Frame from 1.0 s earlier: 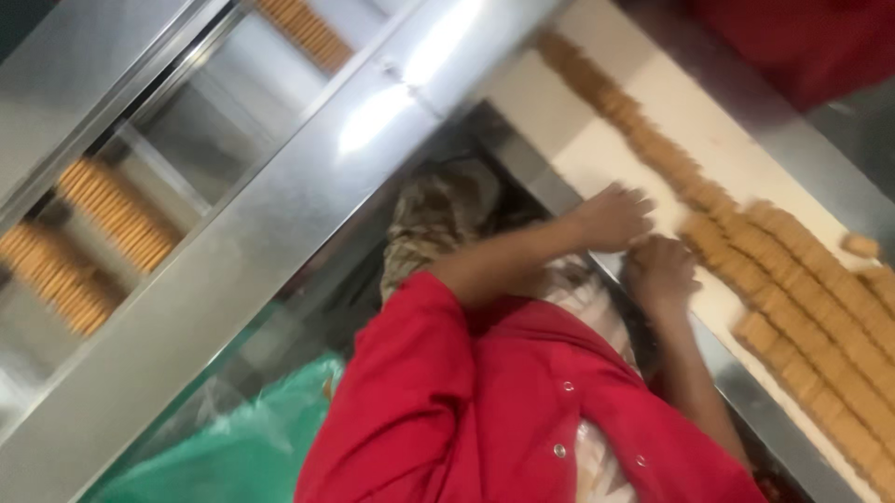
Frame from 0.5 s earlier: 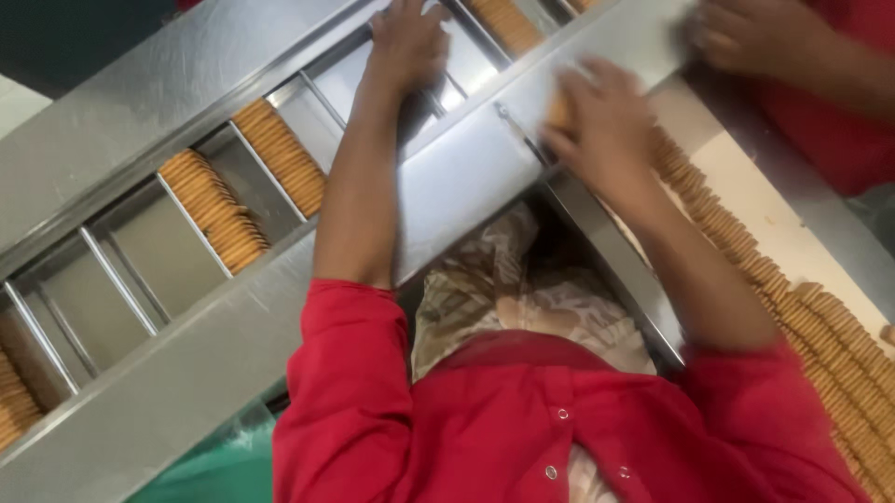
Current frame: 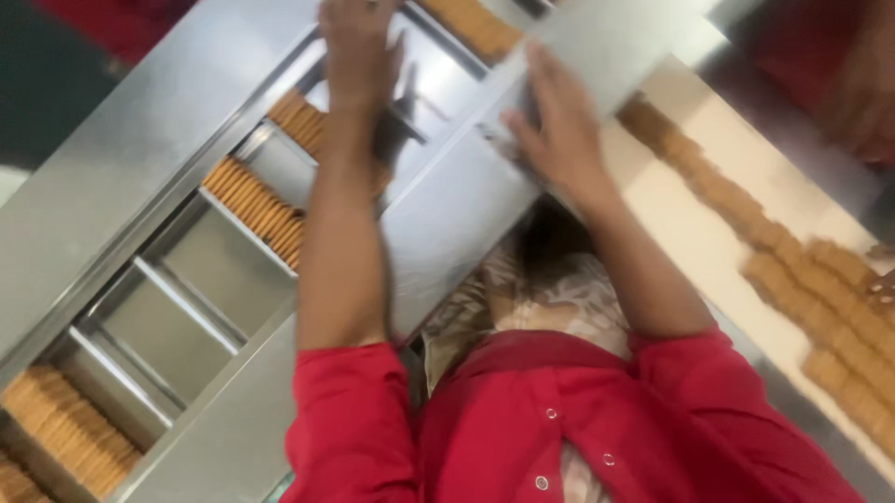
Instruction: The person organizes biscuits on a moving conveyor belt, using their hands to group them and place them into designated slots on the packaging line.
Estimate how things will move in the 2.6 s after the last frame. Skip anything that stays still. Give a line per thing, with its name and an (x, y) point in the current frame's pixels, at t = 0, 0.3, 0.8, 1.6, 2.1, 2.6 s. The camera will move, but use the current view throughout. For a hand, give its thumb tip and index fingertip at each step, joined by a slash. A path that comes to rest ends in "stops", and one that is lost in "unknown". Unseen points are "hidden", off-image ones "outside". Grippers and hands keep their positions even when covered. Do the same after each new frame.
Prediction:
small stack of golden biscuits: hidden hidden (783, 327) (712, 302) (599, 188) (455, 41)
small stack of golden biscuits: hidden hidden (840, 370) (750, 327) (755, 326) (574, 121)
left hand: (403, 35)/(400, 0) (528, 132)/(543, 124) (749, 353)/(759, 332) (723, 338)/(736, 300) (731, 296)/(739, 263) (477, 49)/outside
right hand: (508, 119)/(533, 55) (623, 321)/(650, 277) (817, 385)/(871, 369) (727, 340)/(755, 316) (732, 328)/(768, 307) (556, 142)/(581, 89)

